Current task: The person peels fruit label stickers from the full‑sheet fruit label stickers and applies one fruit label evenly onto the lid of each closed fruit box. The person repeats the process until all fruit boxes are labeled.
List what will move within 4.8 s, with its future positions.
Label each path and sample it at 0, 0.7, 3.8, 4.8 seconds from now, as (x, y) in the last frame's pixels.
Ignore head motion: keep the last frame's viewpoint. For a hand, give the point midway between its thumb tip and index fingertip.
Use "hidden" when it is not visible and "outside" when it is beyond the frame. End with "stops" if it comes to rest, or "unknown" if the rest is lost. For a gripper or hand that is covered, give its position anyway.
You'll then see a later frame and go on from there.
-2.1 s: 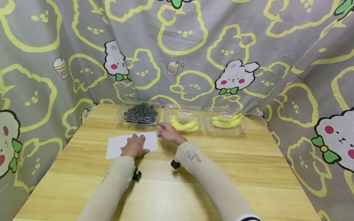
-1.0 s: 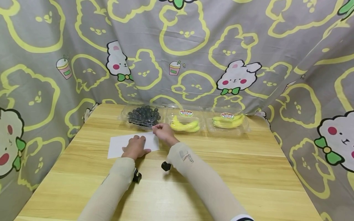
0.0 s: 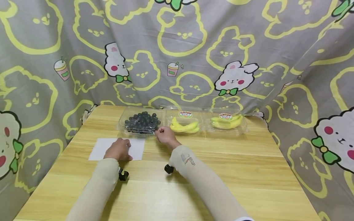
clear plastic box of dark grapes: (142, 122) (141, 128) (152, 144) (170, 145)
white sticker backing sheet: (117, 149) (95, 151) (116, 145) (134, 146)
left hand: (130, 154) (110, 145) (127, 140) (142, 145)
right hand: (155, 134) (160, 139) (174, 147) (193, 152)

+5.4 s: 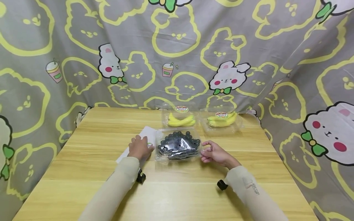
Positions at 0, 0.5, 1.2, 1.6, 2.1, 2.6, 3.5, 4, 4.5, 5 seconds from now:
clear plastic box of dark grapes: (179, 145) (188, 145) (187, 142) (185, 140) stops
oval colorful fruit label sticker: (149, 145) (149, 145) (149, 145) (149, 145) (144, 151) (141, 148) (143, 144) (144, 146) stops
left hand: (149, 145) (149, 147) (148, 145) (138, 147) (136, 150) (135, 149) (133, 143) stops
right hand: (202, 150) (213, 149) (211, 148) (208, 146) (209, 146) (211, 146) (191, 149) (159, 154) (146, 148) (141, 145)

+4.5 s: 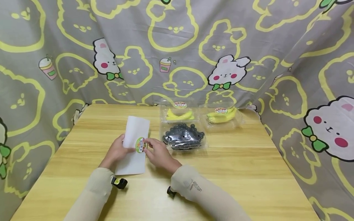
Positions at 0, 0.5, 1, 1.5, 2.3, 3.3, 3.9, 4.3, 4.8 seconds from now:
oval colorful fruit label sticker: (141, 145) (142, 143) (142, 144) (143, 144) hidden hidden hidden (147, 143) (148, 143)
right hand: (143, 146) (139, 142) (136, 143) (137, 142) (136, 144) (138, 146) (141, 143) (144, 141) (148, 137)

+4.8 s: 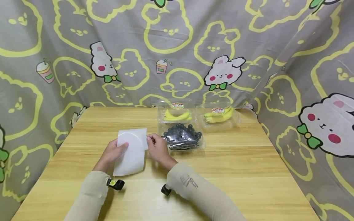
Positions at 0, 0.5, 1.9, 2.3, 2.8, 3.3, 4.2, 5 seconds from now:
oval colorful fruit label sticker: (145, 143) (143, 142) (147, 141) (152, 136) (150, 130) (148, 133) (154, 135) (167, 132)
left hand: (127, 142) (129, 142) (127, 146) (128, 145) (129, 144) (140, 138) (147, 140) (160, 136)
right hand: (146, 138) (147, 138) (149, 136) (150, 135) (152, 134) (151, 134) (160, 134) (173, 132)

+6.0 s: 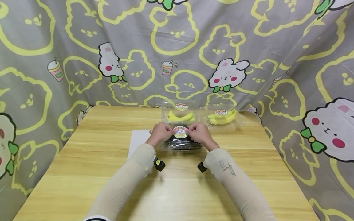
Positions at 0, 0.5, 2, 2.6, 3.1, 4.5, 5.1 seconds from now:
left hand: (173, 135) (174, 134) (175, 134) (175, 134) (175, 134) (179, 132) (180, 133)

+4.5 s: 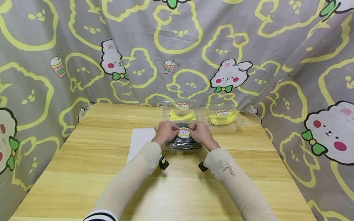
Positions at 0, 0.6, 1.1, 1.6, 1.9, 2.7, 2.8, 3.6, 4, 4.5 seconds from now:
left hand: (181, 132) (181, 132) (181, 132) (180, 132) (178, 132) (167, 127) (163, 127) (147, 145) (144, 145) (144, 144)
right hand: (191, 131) (185, 132) (188, 132) (192, 133) (190, 132) (189, 131) (190, 131) (202, 131) (201, 132) (200, 133)

